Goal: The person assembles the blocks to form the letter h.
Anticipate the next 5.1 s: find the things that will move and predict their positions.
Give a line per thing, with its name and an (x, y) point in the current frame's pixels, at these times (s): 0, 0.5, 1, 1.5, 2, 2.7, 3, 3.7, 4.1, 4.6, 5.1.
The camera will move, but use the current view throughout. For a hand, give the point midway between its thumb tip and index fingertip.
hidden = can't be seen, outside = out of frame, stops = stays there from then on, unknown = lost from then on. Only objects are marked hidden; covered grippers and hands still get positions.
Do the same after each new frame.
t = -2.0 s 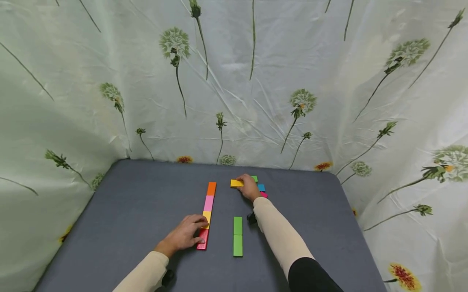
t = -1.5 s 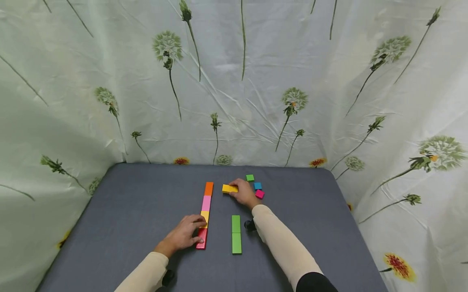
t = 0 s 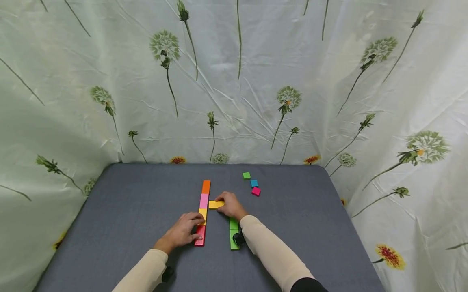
magenta square block: (256, 191) (256, 191) (256, 191) (256, 191) (256, 191) (256, 191) (256, 191) (244, 200) (236, 201) (230, 204) (229, 206)
right hand: (214, 207) (212, 207) (212, 207) (225, 198) (251, 191) (255, 192) (255, 193) (242, 202) (233, 203) (227, 205) (227, 208)

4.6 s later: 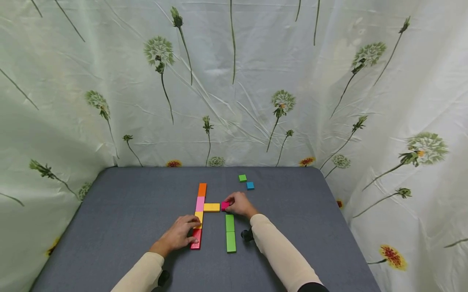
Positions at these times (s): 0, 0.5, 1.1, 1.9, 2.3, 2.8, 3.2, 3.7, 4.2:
blue square block: (250, 185) (250, 185) (250, 185) (250, 186) (250, 186) (251, 189) (250, 190) (245, 195) (237, 204)
right hand: (223, 207) (222, 210) (222, 210) (239, 194) (245, 188) (247, 189) (247, 191) (242, 196) (233, 206)

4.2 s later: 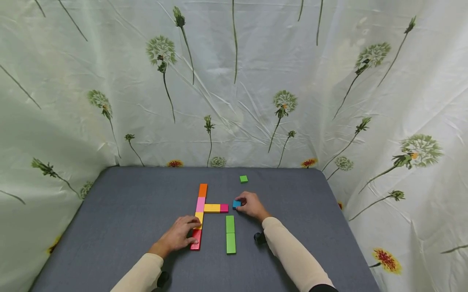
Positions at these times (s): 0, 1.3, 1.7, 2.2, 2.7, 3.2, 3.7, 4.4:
green square block: (244, 178) (244, 178) (244, 178) (244, 178) (244, 178) (242, 178) (242, 180) (242, 190)
right hand: (233, 206) (228, 209) (228, 209) (233, 204) (241, 185) (237, 180) (238, 182) (235, 191)

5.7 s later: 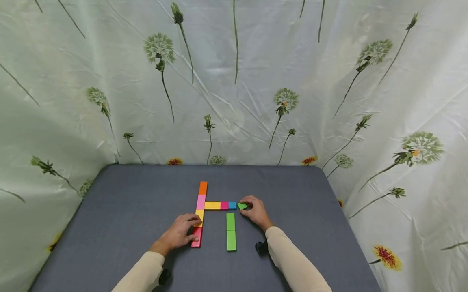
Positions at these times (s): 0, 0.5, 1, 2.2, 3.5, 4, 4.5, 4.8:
pair of green rectangular blocks: (231, 231) (231, 231) (231, 231) (231, 232) (239, 231) (241, 230) (243, 229) hidden
right hand: (237, 208) (238, 211) (238, 210) (224, 239) (234, 239) (236, 237) (238, 236) unknown

